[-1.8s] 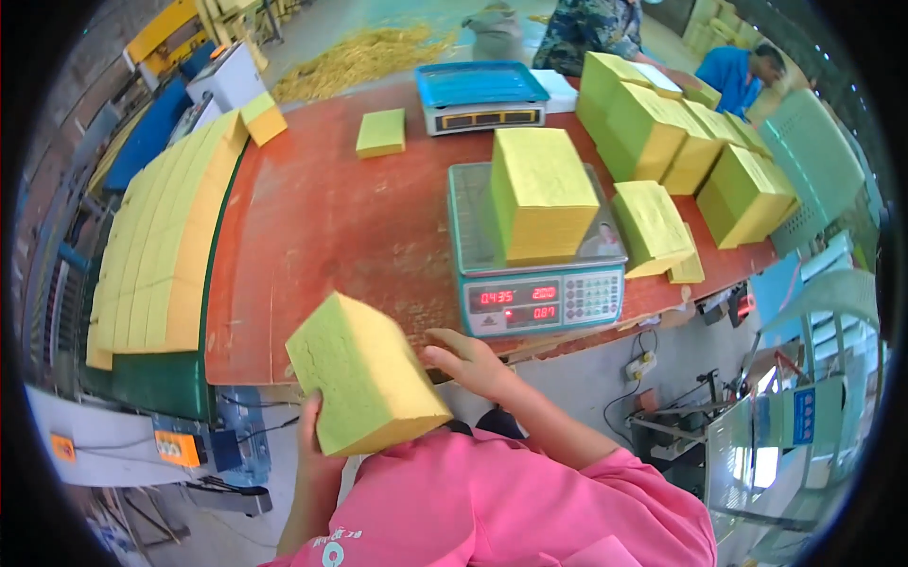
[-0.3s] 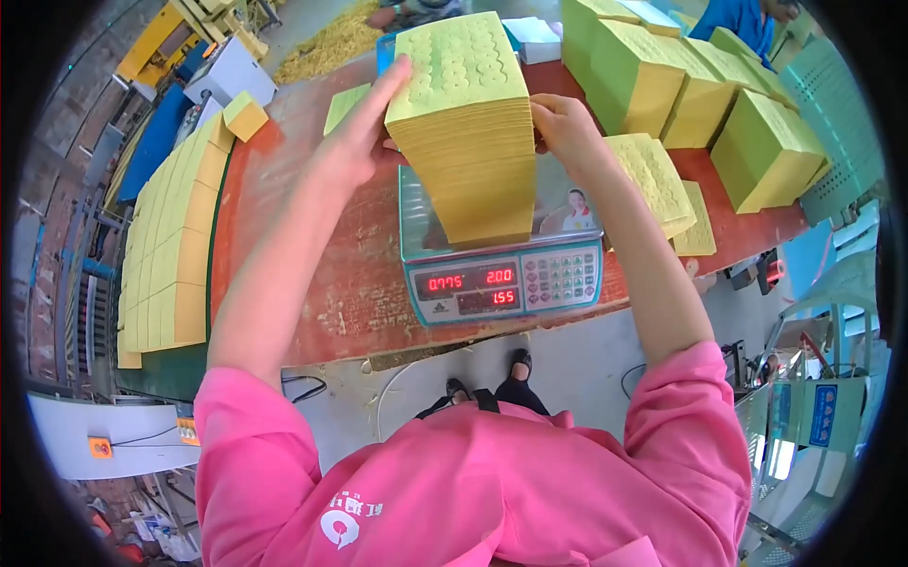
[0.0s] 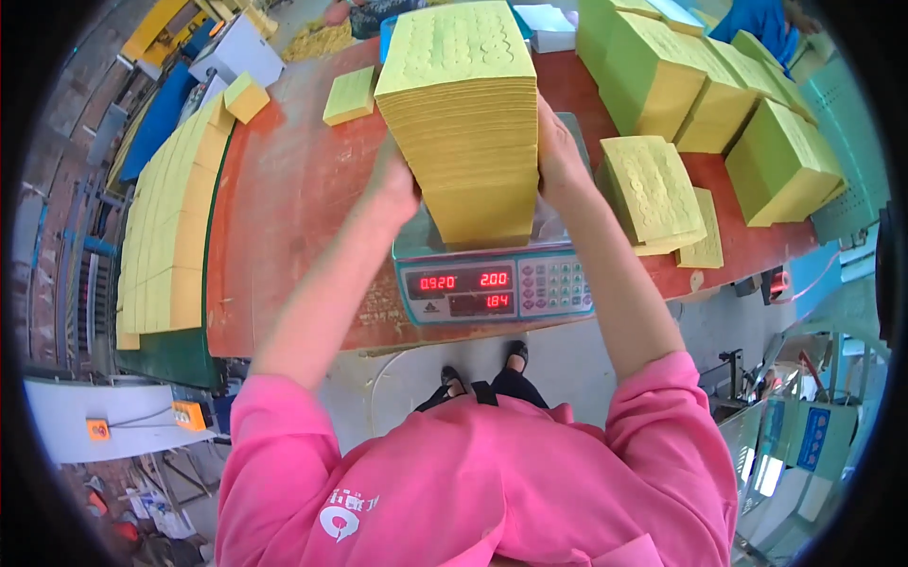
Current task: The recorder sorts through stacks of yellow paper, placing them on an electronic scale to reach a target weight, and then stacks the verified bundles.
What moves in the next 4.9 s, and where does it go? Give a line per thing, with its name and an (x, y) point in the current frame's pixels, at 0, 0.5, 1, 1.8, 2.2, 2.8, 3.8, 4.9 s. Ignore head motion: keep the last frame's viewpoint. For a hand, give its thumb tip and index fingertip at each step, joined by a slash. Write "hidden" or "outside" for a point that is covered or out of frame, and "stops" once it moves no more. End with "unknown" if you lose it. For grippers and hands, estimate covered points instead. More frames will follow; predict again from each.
thin bunch of yellow sheets: (704, 232) (704, 232) (704, 232) (704, 232) (704, 232) (698, 226) (639, 179) (456, 32)
left hand: (406, 99)/(434, 101) (336, 139)/(354, 131) (326, 326)/(338, 322) (367, 286)/(384, 282) (683, 322)/(691, 313) (686, 260)/(689, 249) (588, 201)/(586, 221) (403, 34)/(399, 61)
right hand: (537, 88)/(512, 91) (579, 110)/(549, 103) (604, 318)/(585, 309) (538, 349)/(523, 340) (610, 364)/(595, 353) (712, 347)/(700, 339) (694, 212)/(683, 184) (507, 23)/(515, 5)

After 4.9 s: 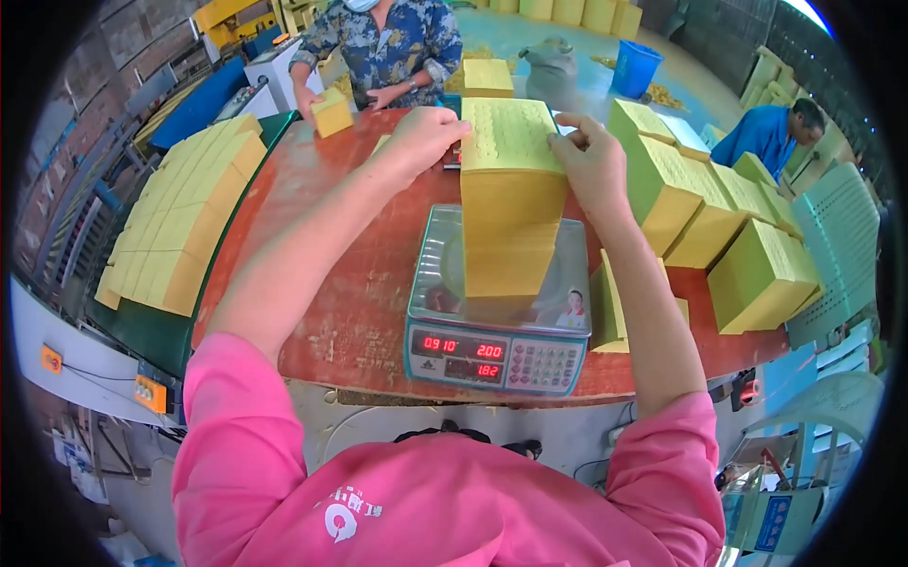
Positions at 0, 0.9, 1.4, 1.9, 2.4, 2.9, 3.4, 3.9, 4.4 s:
yellow paper stack: (511, 187) (511, 187) (511, 187) (511, 187) (468, 233) (465, 240) (660, 280) (678, 276) (690, 258)
yellow paper stack: (505, 264) (505, 264) (505, 264) (505, 264) (477, 323) (492, 317) (703, 334) (685, 339) (694, 324)
thin bunch of yellow sheets: (511, 136) hidden hidden (497, 133) (457, 201) (456, 200) (612, 230) (693, 252) (711, 239)
left hand: (470, 126)/(460, 148) (369, 368)/(376, 378) (373, 359)/(381, 370) (389, 128)/(400, 150) (459, 174)/(466, 189) (437, 188)/(450, 202) (633, 191)/(626, 199) (695, 248)/(689, 259) (712, 240)/(703, 254)
right hand: (553, 141)/(562, 125) (600, 351)/(590, 345) (603, 359)/(593, 353) (571, 202)/(554, 198) (538, 255)/(528, 247) (514, 345)/(492, 344) (729, 346)/(714, 330) (705, 323)/(687, 321) (716, 323)/(700, 319)

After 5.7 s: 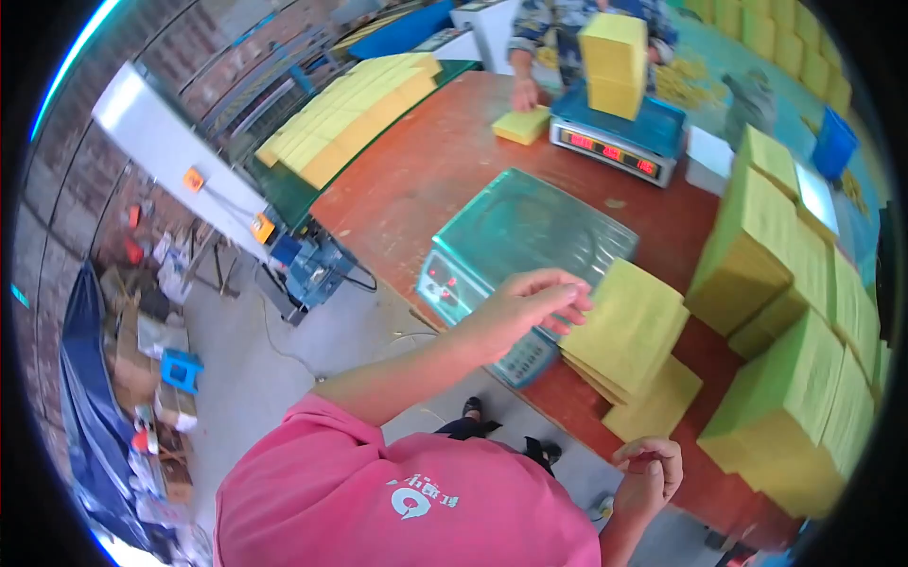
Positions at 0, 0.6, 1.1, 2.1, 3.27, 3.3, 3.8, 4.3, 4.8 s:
yellow paper stack: (414, 85) (414, 85) (414, 85) (414, 85) (414, 85) (414, 85) (414, 85) (414, 85) (362, 187)
left hand: (571, 292)/(587, 292) (300, 223)/(310, 226) (273, 238)/(268, 228) (270, 242)/(270, 231) (271, 245)/(270, 229) (271, 245)/(270, 229) (269, 246)/(268, 231) (264, 236)/(264, 223) (397, 193)/(401, 171)
right hand: (658, 465)/(643, 448) (365, 268)/(360, 264) (337, 242)/(334, 241) (384, 250)/(386, 239) (386, 247)/(387, 241) (385, 247)/(387, 241) (379, 249)/(378, 243) (394, 249)/(392, 241) (377, 285)/(377, 280)

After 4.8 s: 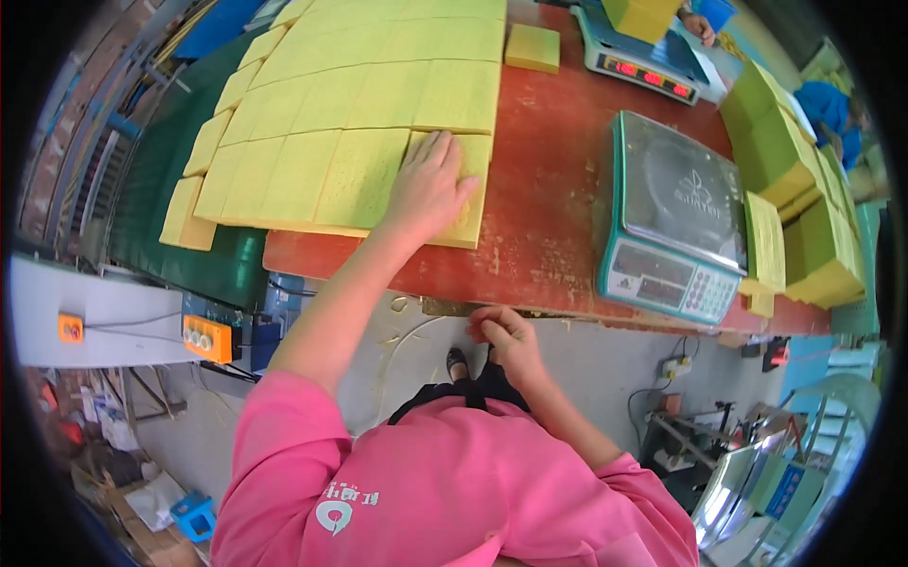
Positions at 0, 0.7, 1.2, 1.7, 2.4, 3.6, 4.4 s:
yellow paper stack: (443, 190) (511, 238) (703, 183) (712, 174) stops
yellow paper stack: (458, 96) (458, 96) (458, 96) (460, 113) (489, 259) (734, 148) (744, 135)
left hand: (471, 179)/(459, 143) (497, 237)/(521, 217) (670, 189)/(679, 191) (490, 105)/(444, 73) (440, 309)/(416, 266) (678, 145)/(678, 140) (754, 106)/(724, 112)
right hand: (491, 322)/(481, 314) (554, 343)/(598, 271) (738, 198)/(746, 153) (746, 232)/(758, 187) (533, 271)/(537, 235) (780, 211)/(752, 181) (765, 174)/(746, 161)

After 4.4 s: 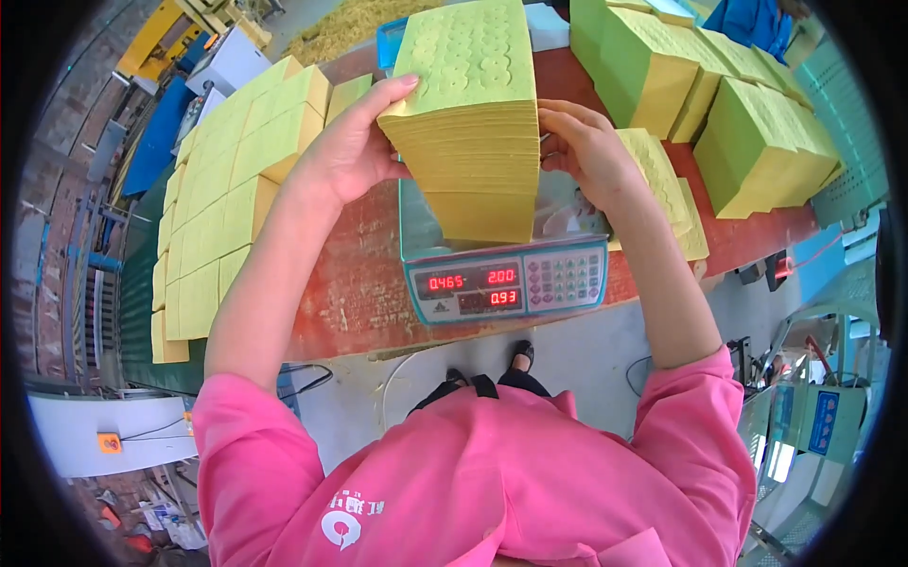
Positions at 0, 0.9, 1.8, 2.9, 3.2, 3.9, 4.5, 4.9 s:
yellow paper stack: (482, 210) (472, 185) (477, 179) stops
yellow paper stack: (463, 96) (443, 102) (452, 100) stops
thin bunch of yellow sheets: (692, 224) (692, 224) (692, 224) (675, 215) (678, 213) (700, 222) (717, 261) outside
left hand: (409, 71)/(433, 88) (396, 112)/(417, 105) (324, 295)/(338, 289) (670, 262)/(678, 241) (668, 255)/(672, 241) (691, 255)/(690, 248) (683, 278)/(679, 279) outside/(371, 32)
right hand: (544, 112)/(525, 110) (508, 89)/(490, 89) (603, 288)/(588, 277) (684, 337)/(672, 331) (706, 326)/(694, 322) (719, 308)/(703, 303) (738, 298)/(729, 276) outside

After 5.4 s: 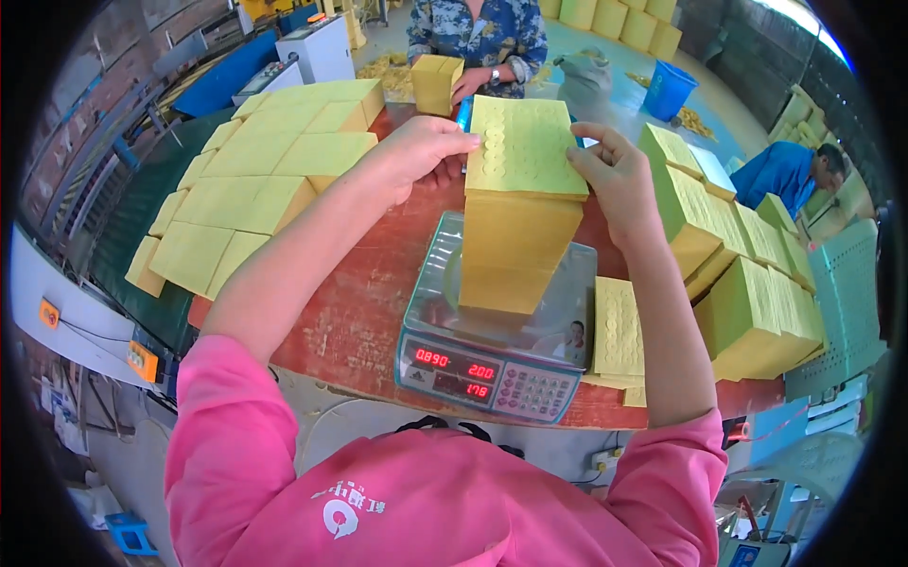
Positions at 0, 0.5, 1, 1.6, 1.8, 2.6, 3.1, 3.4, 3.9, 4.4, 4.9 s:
yellow paper stack: (505, 286) (505, 286) (505, 286) (505, 286) (505, 286) (505, 286) (505, 286) (505, 286) (505, 286) (505, 286) (478, 306)
yellow paper stack: (519, 213) (519, 213) (519, 213) (519, 213) (519, 213) (509, 184) (511, 187) (526, 192) (526, 192) (526, 192) (495, 214)
thin bunch of yellow sheets: (525, 146) (525, 153) (513, 150) hidden hidden (507, 142) (516, 146) (531, 150) (531, 150) (531, 150) (509, 173)
left hand: (481, 140)/(470, 159) (483, 142)/(464, 167) (340, 239)/(346, 258) (332, 343)/(341, 352) (340, 319)/(347, 328) (487, 218)/(476, 131) (502, 212)/(496, 135) (440, 188)/(411, 117) (347, 307)/(352, 295) (395, 151)/(410, 142) (528, 162)/(518, 135)
right hand: (571, 153)/(577, 132) (577, 166)/(582, 147) (651, 295)/(645, 277) (633, 404)/(624, 396) (629, 410)/(620, 402) (600, 423)/(592, 416) (582, 419)/(570, 414) (528, 405)/(516, 396) (457, 374)/(444, 367) (611, 261)/(602, 246) (535, 193)/(518, 202)

